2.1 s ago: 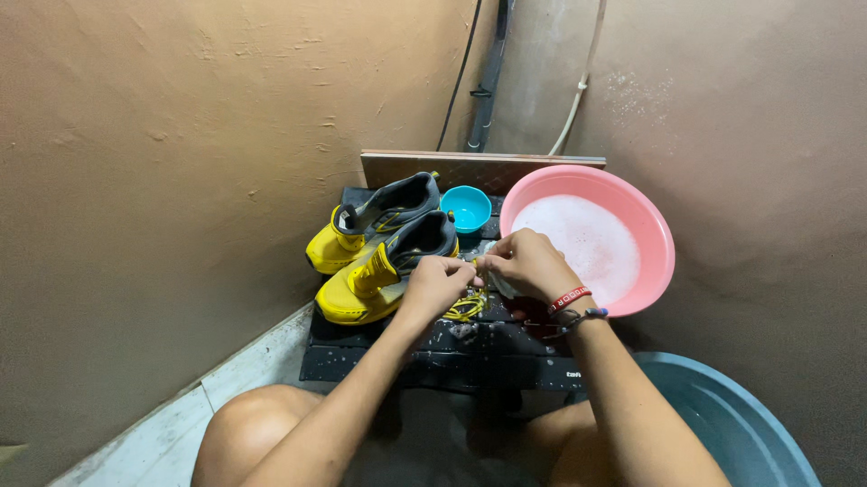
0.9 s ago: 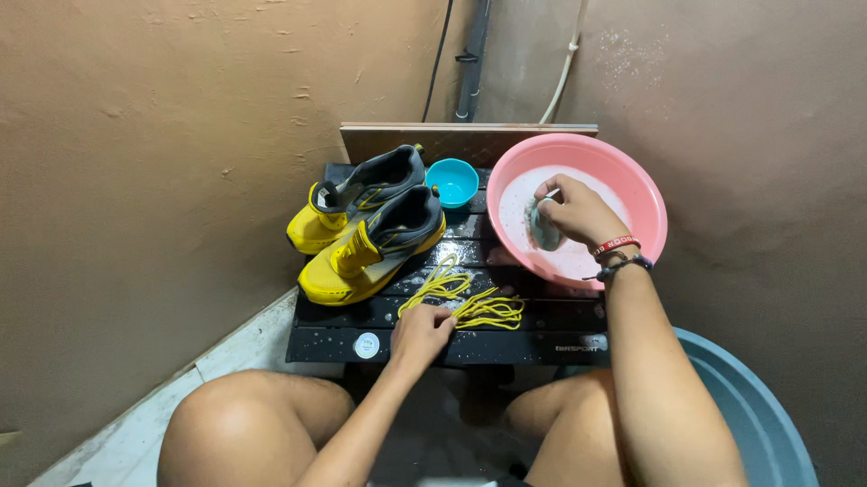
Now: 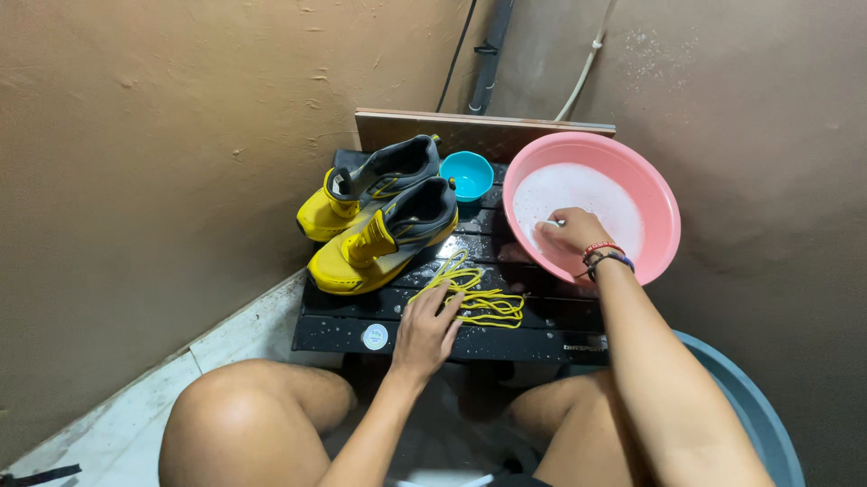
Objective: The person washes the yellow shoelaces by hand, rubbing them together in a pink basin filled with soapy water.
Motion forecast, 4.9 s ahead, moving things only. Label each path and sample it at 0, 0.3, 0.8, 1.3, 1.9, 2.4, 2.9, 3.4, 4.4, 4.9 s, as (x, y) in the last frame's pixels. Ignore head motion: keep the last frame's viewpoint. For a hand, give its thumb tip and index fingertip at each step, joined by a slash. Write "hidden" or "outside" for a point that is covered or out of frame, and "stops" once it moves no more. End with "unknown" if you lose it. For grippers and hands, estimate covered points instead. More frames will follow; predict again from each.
yellow shoelaces: (470, 294) (468, 295) (453, 297) (442, 289) (441, 290) (442, 284) (447, 289) stops
pale green scrub brush: (557, 227) (545, 213) (472, 289) (463, 303) (468, 293) (449, 302) (474, 277) (481, 269) (458, 298) (466, 278)
left hand: (458, 317)/(462, 293) (460, 321)/(465, 311) (454, 324)/(454, 321) (438, 333)/(444, 323) (443, 345)/(442, 328) (444, 347)/(440, 331) (444, 342)/(443, 324) (464, 336)/(450, 318) (443, 336)/(443, 333) (442, 336)/(444, 336)
right hand: (539, 225)/(546, 230) (534, 205)/(539, 208) (460, 277)/(469, 276) (458, 313)/(463, 293) (459, 306)/(473, 286) (443, 316)/(449, 296) (465, 290)/(475, 273) (473, 279)/(481, 264) (456, 309)/(459, 289) (461, 291)/(468, 275)

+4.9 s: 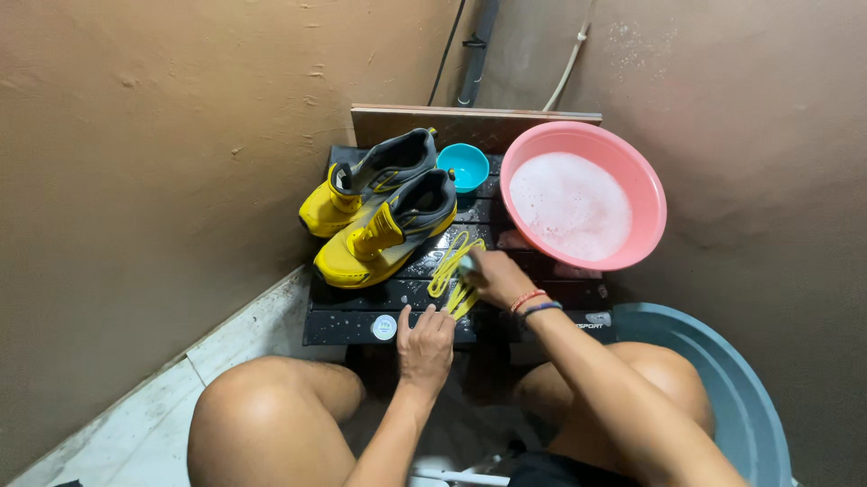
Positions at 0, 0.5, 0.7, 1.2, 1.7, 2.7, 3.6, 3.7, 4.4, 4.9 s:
yellow shoelaces: (455, 275) (464, 265) (467, 262) (468, 250) (473, 248) (472, 248) (475, 263) (475, 262) (474, 249) (467, 261)
pale green scrub brush: (469, 266) (469, 263) (478, 249) (463, 270) (454, 297) (456, 295) (553, 200) (563, 210) (446, 302) (469, 272)
left hand: (450, 322)/(452, 323) (450, 326)/(452, 323) (447, 325)/(451, 319) (452, 325)/(454, 325) (450, 327)/(452, 328) (451, 324)/(453, 323) (451, 327)/(454, 318) (453, 327)/(455, 318) (459, 342)/(449, 332) (459, 342)/(453, 317)
right hand: (465, 279)/(470, 263) (468, 275)/(473, 259) (469, 254)/(486, 251) (464, 283)/(465, 269) (447, 311)/(452, 292) (451, 311)/(455, 295) (547, 200)/(553, 199) (554, 215)/(564, 217) (439, 312)/(454, 304) (471, 287)/(469, 268)

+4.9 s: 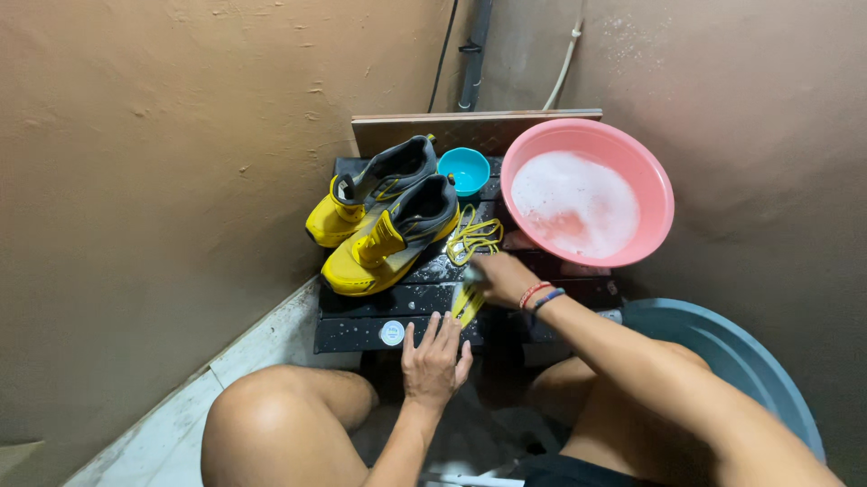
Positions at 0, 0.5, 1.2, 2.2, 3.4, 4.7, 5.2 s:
yellow shoelaces: (470, 264) (472, 267) (470, 258) (472, 271) (473, 275) (469, 249) (470, 246)
pale green scrub brush: (474, 275) (490, 251) (456, 295) (486, 217) (470, 260) (440, 290) (444, 298)
left hand: (465, 345)/(459, 320) (467, 343)/(459, 322) (463, 338)/(457, 333) (461, 321)/(453, 312) (449, 328)/(445, 301) (442, 333)/(447, 334) (445, 332)/(446, 329)
right hand: (476, 289)/(474, 271) (491, 263)/(492, 254) (453, 306)/(462, 297) (478, 224)/(498, 223) (468, 278)/(468, 260) (446, 307)/(435, 280) (447, 308)/(444, 294)

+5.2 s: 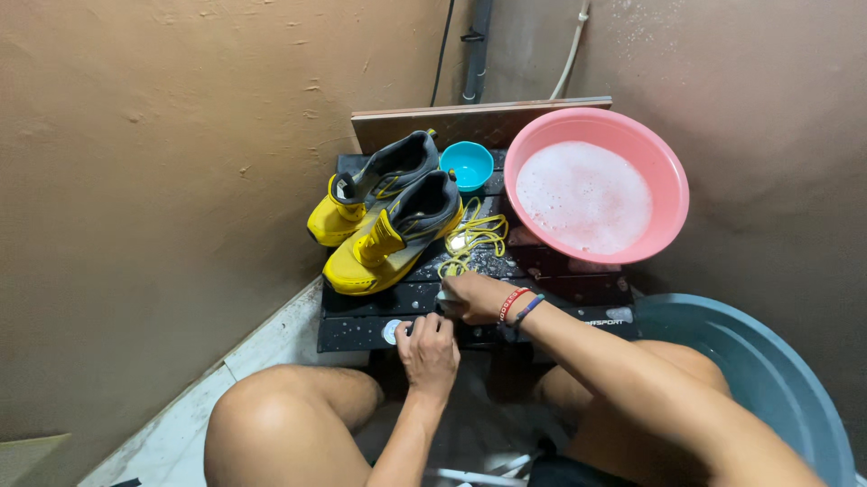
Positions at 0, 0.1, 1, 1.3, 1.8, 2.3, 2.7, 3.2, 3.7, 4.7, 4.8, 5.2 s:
yellow shoelaces: (470, 246) (471, 250) (468, 255) (475, 245) (475, 246) (477, 243) (466, 267) (465, 269) (473, 259) (485, 243) stops
pale green scrub brush: (446, 299) (450, 283) (457, 266) (445, 304) (452, 290) (446, 288) (464, 250) (478, 238) (459, 256) (448, 304) (452, 292) (449, 301)
right hand: (449, 309)/(445, 295) (455, 300)/(450, 276) (449, 277)/(460, 265) (441, 316)/(452, 305) (451, 302)/(465, 293) (450, 303)/(450, 289) (467, 269)/(466, 248) (475, 244)/(483, 235) (468, 280)/(462, 256) (447, 315)/(454, 305) (455, 306)/(449, 287) (446, 312)/(455, 305)

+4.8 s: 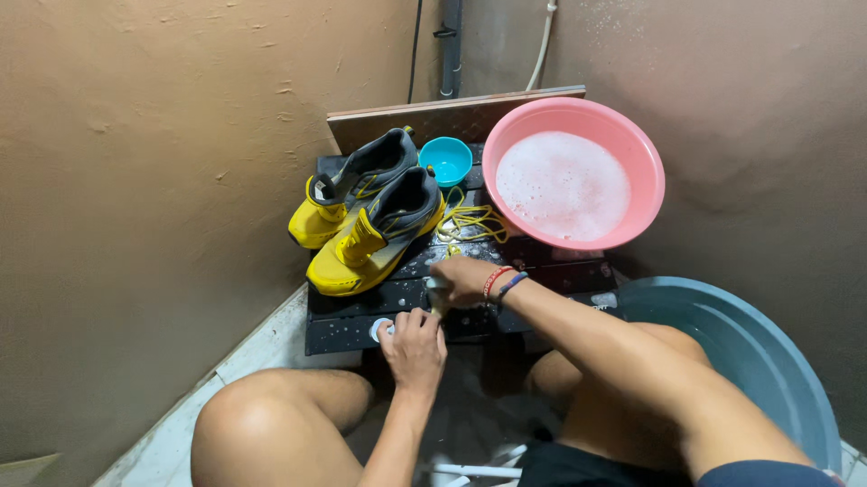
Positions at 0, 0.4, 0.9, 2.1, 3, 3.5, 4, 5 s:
yellow shoelaces: (466, 235) (468, 230) (468, 229) (461, 239) (467, 225) (448, 270) (463, 244) (475, 237)
pale green scrub brush: (438, 285) (434, 294) (424, 292) (441, 261) (433, 290) (454, 211) (567, 176) (563, 213)
left hand: (437, 323)/(438, 321) (438, 331)/(437, 327) (426, 339)/(433, 334) (439, 326)/(441, 319) (437, 328)/(438, 325) (441, 321)/(436, 316) (459, 310)/(429, 286) (461, 235)/(469, 233)
right hand: (441, 299)/(435, 281) (432, 305)/(441, 299) (418, 302)/(433, 294) (443, 276)/(447, 264) (426, 299)/(441, 290) (440, 216)/(456, 206) (552, 168)/(568, 173) (550, 206)/(552, 211)

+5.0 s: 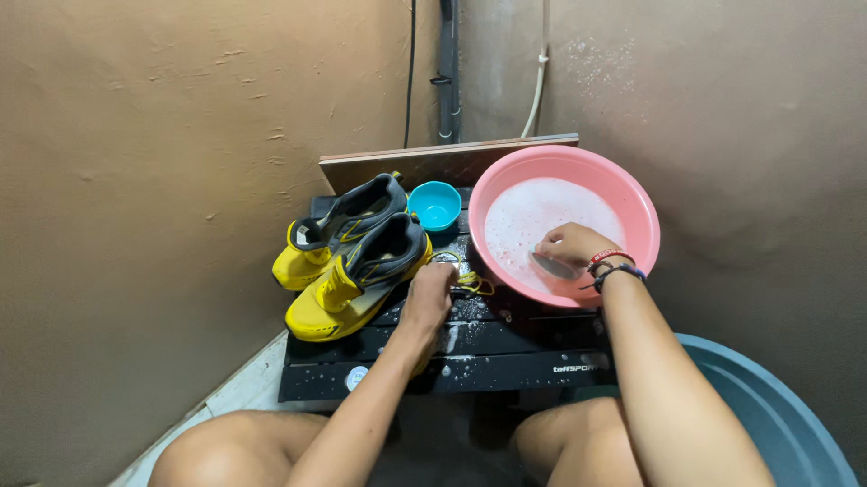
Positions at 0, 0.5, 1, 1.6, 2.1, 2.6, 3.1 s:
yellow shoelaces: (461, 285) (429, 338) (433, 336) (424, 336) (406, 334) (410, 311) (414, 304)
pale green scrub brush: (554, 264) (555, 258) (548, 263) (537, 272) stops
left hand: (447, 283)/(455, 281) (396, 338)/(396, 325) (413, 355)/(413, 323) (426, 379)/(399, 361) (406, 357)/(404, 351) (427, 374)/(376, 304) (415, 336)/(423, 327)
right hand: (538, 257)/(542, 261) (542, 257)/(546, 254) (445, 263)/(434, 252) (448, 320)/(457, 316) (417, 366)/(402, 323) (404, 333)/(419, 327) (403, 308)/(413, 276)

